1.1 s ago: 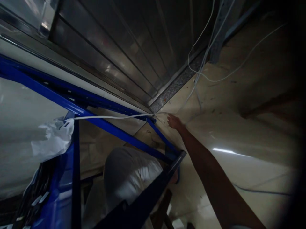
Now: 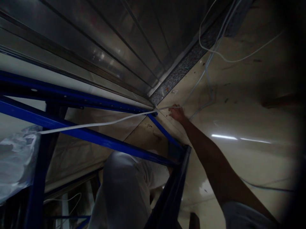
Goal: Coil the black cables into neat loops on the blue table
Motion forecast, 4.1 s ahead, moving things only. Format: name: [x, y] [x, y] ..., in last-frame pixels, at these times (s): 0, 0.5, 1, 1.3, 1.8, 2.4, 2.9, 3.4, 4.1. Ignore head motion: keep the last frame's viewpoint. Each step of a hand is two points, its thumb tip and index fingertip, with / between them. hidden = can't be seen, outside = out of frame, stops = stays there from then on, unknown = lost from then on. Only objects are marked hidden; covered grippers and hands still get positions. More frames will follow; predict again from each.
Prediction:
coiled black cable: [28, 191] [28, 191] [28, 191] [28, 191] [28, 191] [28, 191] [28, 199] [8, 216] outside
small twist tie: hidden hidden [212, 179] outside hidden hidden hidden hidden hidden
right hand: [170, 114]/[169, 111] [177, 113]/[175, 113] [221, 190]/[211, 180] outside unknown

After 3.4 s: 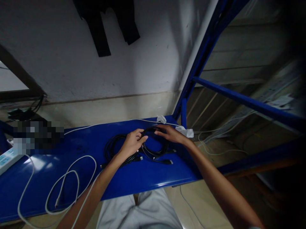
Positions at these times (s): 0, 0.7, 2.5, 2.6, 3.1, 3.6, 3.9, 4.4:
coiled black cable: [154, 142] [156, 140] [113, 133] [110, 130] [117, 136] [117, 147] stops
left hand: [148, 136]/[146, 133] [151, 159]/[151, 154] [113, 150]/[115, 148] [111, 149]/[113, 148] [120, 151]/[123, 147] [115, 160]/[122, 152] [120, 160]/[122, 155] [119, 158]/[121, 155]
right hand: [155, 132]/[153, 130] [162, 128]/[159, 125] unknown

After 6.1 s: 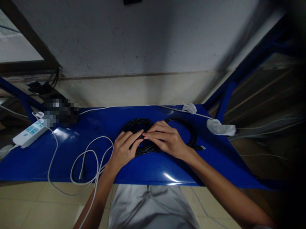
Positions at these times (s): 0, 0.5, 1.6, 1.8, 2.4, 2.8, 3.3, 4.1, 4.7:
left hand: [140, 140]/[143, 130] [140, 140]/[143, 131] [143, 144]/[144, 140] [143, 144]/[144, 140] [142, 144]/[144, 140] [140, 151]/[141, 150] [139, 153]/[140, 151] [138, 151]/[143, 149] [119, 152]/[118, 140]
right hand: [149, 139]/[141, 136] [149, 139]/[140, 132] [147, 143]/[143, 140] [147, 143]/[142, 139] [147, 143]/[141, 139] [143, 154]/[140, 149] [141, 130]/[139, 123] [135, 125]/[133, 121] [133, 121]/[136, 122]

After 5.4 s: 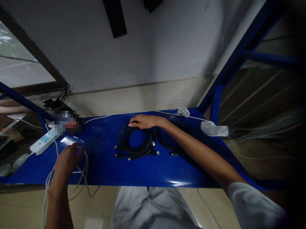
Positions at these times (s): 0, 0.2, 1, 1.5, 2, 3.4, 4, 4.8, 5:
left hand: [86, 147]/[82, 146] [102, 138]/[99, 136] [114, 122]/[115, 121] [132, 121]/[131, 119] [130, 121]/[129, 119] [130, 123]/[132, 121] [128, 123]/[133, 124] [137, 125]/[136, 125] [135, 124]/[135, 125]
right hand: [129, 126]/[134, 128] [132, 125]/[137, 128] [133, 124]/[127, 124] [132, 126]/[131, 122] [129, 122]/[129, 121] [139, 124]/[135, 126] [137, 126]/[136, 124] stops

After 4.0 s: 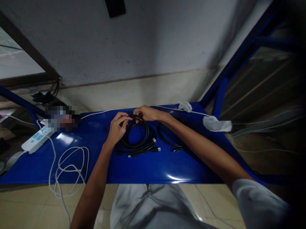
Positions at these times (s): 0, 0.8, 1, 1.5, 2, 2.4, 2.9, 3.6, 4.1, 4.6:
left hand: [128, 119]/[132, 119] [137, 121]/[136, 121] [135, 120]/[135, 120] [133, 120]/[133, 119] [132, 118]/[134, 118] stops
right hand: [136, 122]/[135, 120] [136, 122]/[136, 120] [136, 122]/[136, 120] [136, 118]/[134, 117] [134, 116]/[133, 116] [132, 116]/[132, 117] [133, 122]/[131, 120] [131, 122]/[132, 121] [134, 121]/[133, 120] [134, 119]/[133, 119]

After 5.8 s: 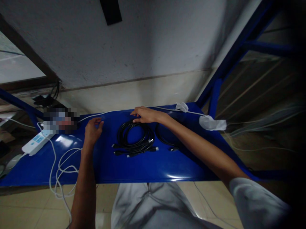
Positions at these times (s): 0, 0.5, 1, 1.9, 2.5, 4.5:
coiled black cable: [170, 134] [170, 134] [171, 134] [173, 117] [131, 101] [143, 118]
left hand: [102, 121]/[100, 119] [88, 131]/[85, 130] [87, 130]/[84, 128] [93, 130]/[92, 127] [94, 122]/[90, 119] [86, 125]/[81, 124]
right hand: [134, 121]/[131, 116] [160, 121]/[159, 115] [169, 152]/[167, 137] [171, 127]/[175, 123] [134, 116]/[134, 112] [143, 128]/[144, 125]

